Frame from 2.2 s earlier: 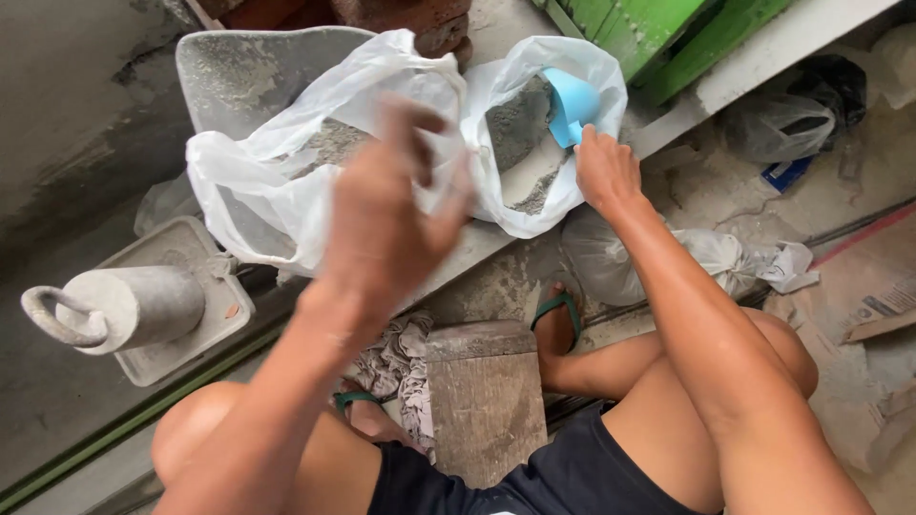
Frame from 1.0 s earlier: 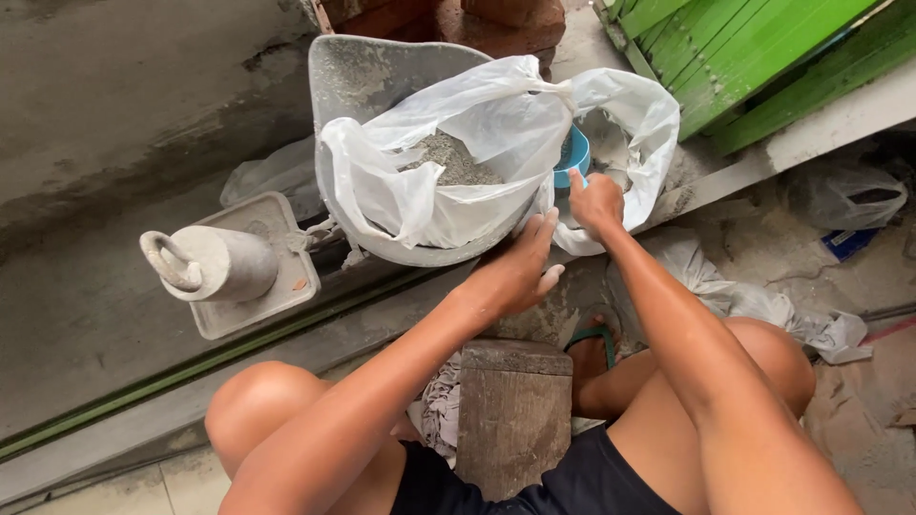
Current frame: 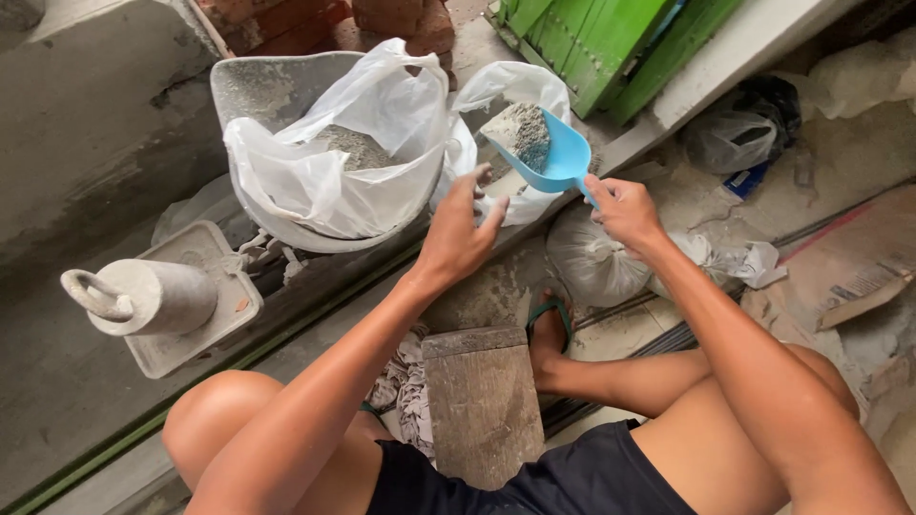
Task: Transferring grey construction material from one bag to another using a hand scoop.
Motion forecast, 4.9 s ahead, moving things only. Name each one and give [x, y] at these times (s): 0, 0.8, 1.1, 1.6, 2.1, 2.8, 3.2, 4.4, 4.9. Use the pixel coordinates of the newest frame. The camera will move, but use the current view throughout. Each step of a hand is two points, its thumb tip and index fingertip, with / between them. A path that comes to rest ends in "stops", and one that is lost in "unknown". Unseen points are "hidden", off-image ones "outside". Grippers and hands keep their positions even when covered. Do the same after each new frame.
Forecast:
blue plastic scoop: [547, 150] [562, 101] [485, 136] [376, 157] [318, 180] [355, 105] [528, 103] [497, 165] hidden
white plastic bag of cement: [343, 150] [312, 163] [326, 184] [297, 199] [289, 198] [322, 182] [373, 175] [328, 152] [328, 152]
left hand: [506, 197]/[488, 165] [396, 132]/[398, 86] [292, 153]/[190, 114] [246, 190]/[260, 222] [216, 162]/[237, 190] [215, 105]/[202, 96] [343, 135]/[360, 99] [223, 137]/[217, 118] unknown
right hand: [589, 177]/[588, 201] [659, 155]/[647, 182] [612, 177]/[596, 194] [488, 171]/[497, 190] [388, 211]/[415, 202] [484, 134]/[482, 129] [583, 124]/[574, 138] [517, 187]/[532, 176] [174, 31]/[200, 38]

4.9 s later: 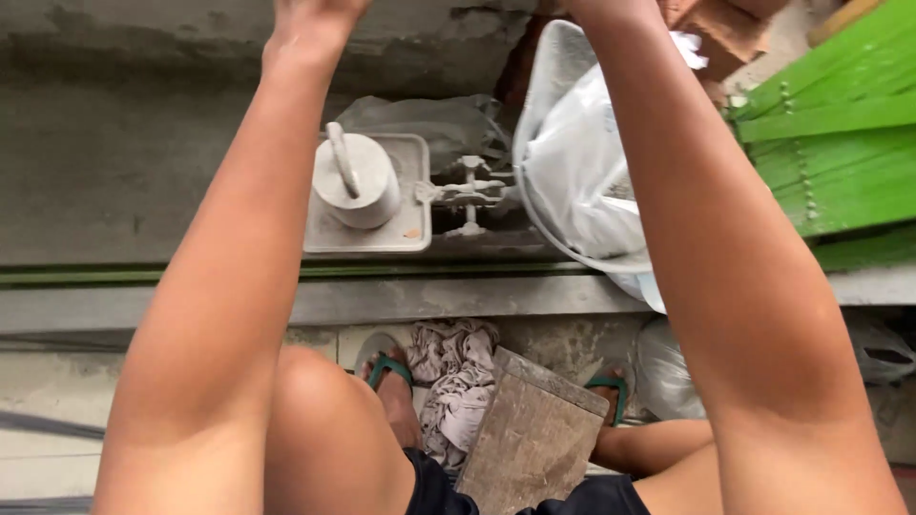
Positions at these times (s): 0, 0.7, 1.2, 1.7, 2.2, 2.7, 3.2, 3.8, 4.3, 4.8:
blue plastic scoop: hidden hidden [656, 299] [656, 299] [656, 299] [656, 299] [656, 299] [656, 299] [656, 299] [697, 264]
white plastic bag of cement: [590, 164] [590, 164] [590, 164] [590, 164] [590, 164] [590, 164] [590, 164] [590, 164] [590, 164] [627, 183]
small metal scale weight: hidden hidden [415, 63] [409, 133] [400, 148] stops
small metal scale weight: hidden hidden hidden [241, 54] [268, 126] [275, 131] [303, 143] stops
right hand: [663, 2]/[659, 16] [423, 0]/[439, 16] [398, 54]/[417, 45] [391, 139]/[405, 120] [397, 164]/[399, 120] [332, 178]/[338, 190] [336, 187]/[336, 190] [456, 332]/[440, 287] [805, 255]/[803, 247] [665, 314]/[677, 322]

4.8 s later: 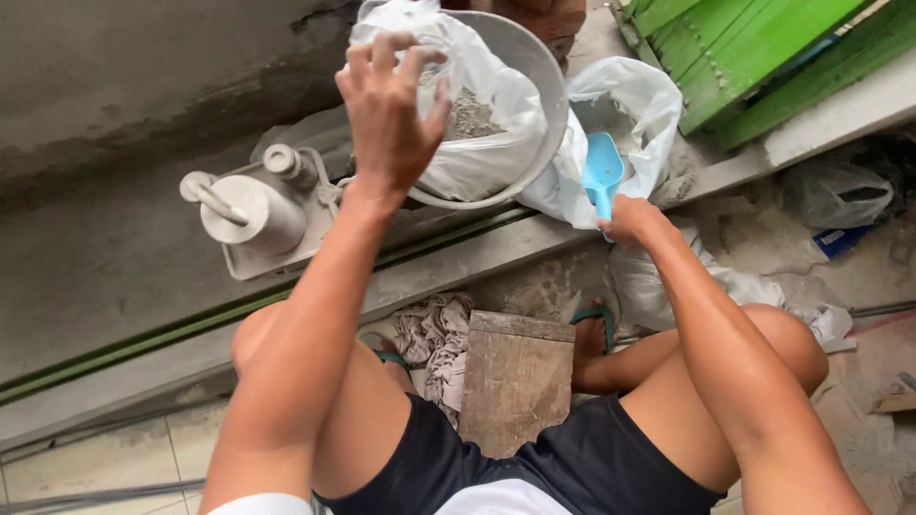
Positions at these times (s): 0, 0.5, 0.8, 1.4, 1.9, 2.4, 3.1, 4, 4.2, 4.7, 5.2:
blue plastic scoop: [601, 166] [595, 157] [601, 124] [650, 79] [692, 12] [532, 43] [505, 70] [527, 50] [589, 9] outside outside
white plastic bag of cement: [472, 114] [443, 119] [450, 110] [450, 110] [450, 110] [433, 124] [458, 136] [451, 124] [474, 133] [442, 107] [507, 115]
left hand: [439, 78]/[438, 57] [370, 37]/[356, 46] [343, 34]/[281, 6] [578, 83]/[551, 27] [460, 67]/outside [347, 23]/[369, 44] [398, 87]/[417, 64] [344, 83]/[375, 58] [439, 82]/[454, 62] [526, 118]/[501, 103] [498, 24]/[518, 2]
right hand: [601, 223]/[616, 227] [603, 184]/[623, 192] [628, 150]/[644, 151] [721, 101]/[695, 97] [808, 63]/[760, 38] [710, 110]/[670, 72] [600, 103]/[584, 79] [566, 95]/[599, 20] [633, 62]/outside [696, 59]/outside [739, 47]/outside

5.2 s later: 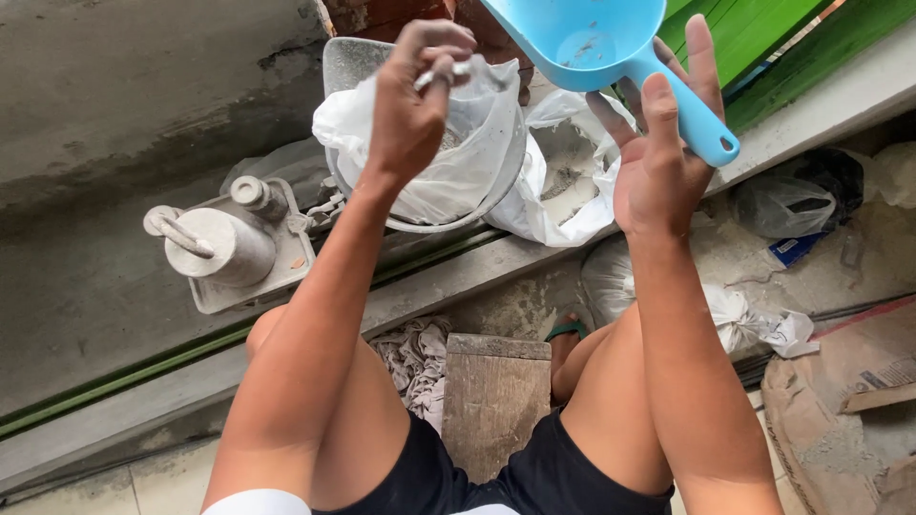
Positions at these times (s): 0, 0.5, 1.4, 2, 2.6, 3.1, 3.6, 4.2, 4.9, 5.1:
blue plastic scoop: [590, 31] [484, 96] [420, 41] [466, 85] [499, 68] outside [437, 156] [485, 61] [469, 113] [487, 93]
white plastic bag of cement: [451, 150] [422, 168] [383, 125] [425, 162] [435, 153] [441, 144] [398, 169] [412, 155] stops
left hand: [447, 65]/[463, 46] [399, 133]/[369, 97] [322, 111]/[320, 102] [388, 159]/[377, 154] [421, 144]/[402, 141] [423, 110]/[439, 87] [383, 158]/[372, 148] [342, 117]/[337, 169] [393, 205]/[380, 195] [376, 139]/[374, 208]
right hand: [659, 84]/[698, 27] [566, 153]/[579, 76] [500, 119]/[509, 52] [537, 138]/[570, 62] [563, 121]/[600, 56] [651, 93]/[716, 22] [510, 205]/[508, 133] [535, 150]/[546, 81] [506, 161]/[509, 92] [508, 162]/[495, 112]

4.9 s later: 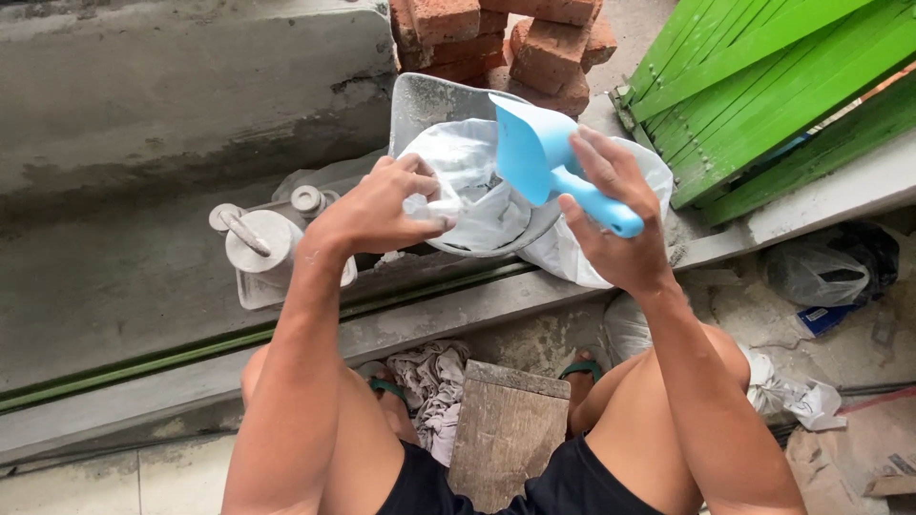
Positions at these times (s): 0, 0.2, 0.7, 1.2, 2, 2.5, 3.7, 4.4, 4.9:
blue plastic scoop: [538, 152] [558, 135] [560, 125] [576, 101] [597, 192] [581, 203] stops
white plastic bag of cement: [465, 186] [474, 187] [478, 190] [471, 175] [469, 187] [466, 184] [481, 167] [473, 167] [469, 173]
left hand: [449, 225]/[435, 215] [447, 165]/[432, 226] [439, 196]/[426, 172] [429, 102]/[425, 105] [416, 180]/[405, 162] [413, 152]/[410, 158] [428, 74]/[414, 107] [378, 101]/[403, 92] [380, 107]/[379, 110]
right hand: [561, 197]/[573, 136] [562, 199]/[560, 153] [584, 189]/[605, 134] [590, 165]/[620, 123] [589, 195]/[599, 167] [532, 180]/[546, 147] [507, 126]/[547, 58] [537, 85]/[540, 89] [533, 101]/[532, 106]

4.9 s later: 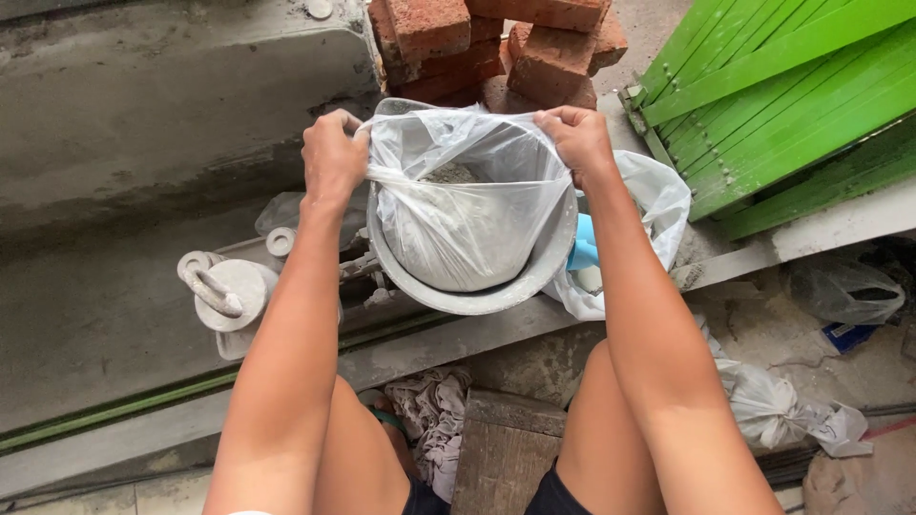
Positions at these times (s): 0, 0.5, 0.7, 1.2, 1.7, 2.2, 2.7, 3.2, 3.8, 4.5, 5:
white plastic bag of cement: [465, 197] [465, 204] [467, 198] [466, 206] [472, 229] [473, 235] [453, 217] [467, 216] [472, 200] [467, 225] [455, 225]
left hand: [363, 129]/[362, 132] [368, 174]/[366, 165] [366, 185]/[361, 174] [354, 218]/[357, 215] [353, 271]/[345, 253] [421, 287]/[413, 247] [439, 281]/[436, 251] [436, 301]/[419, 297] [457, 261]/[448, 254] [417, 260]/[408, 233] [528, 299]/[529, 289]
right hand: [535, 115]/[534, 119] [547, 154]/[553, 140] [555, 186]/[567, 147] [569, 231]/[582, 234] [574, 269]/[585, 272] [547, 242]/[550, 205] [493, 173]/[501, 169] [513, 104]/[522, 118] [480, 253]/[485, 241] [579, 250]/[587, 219] [588, 250]/[603, 240]

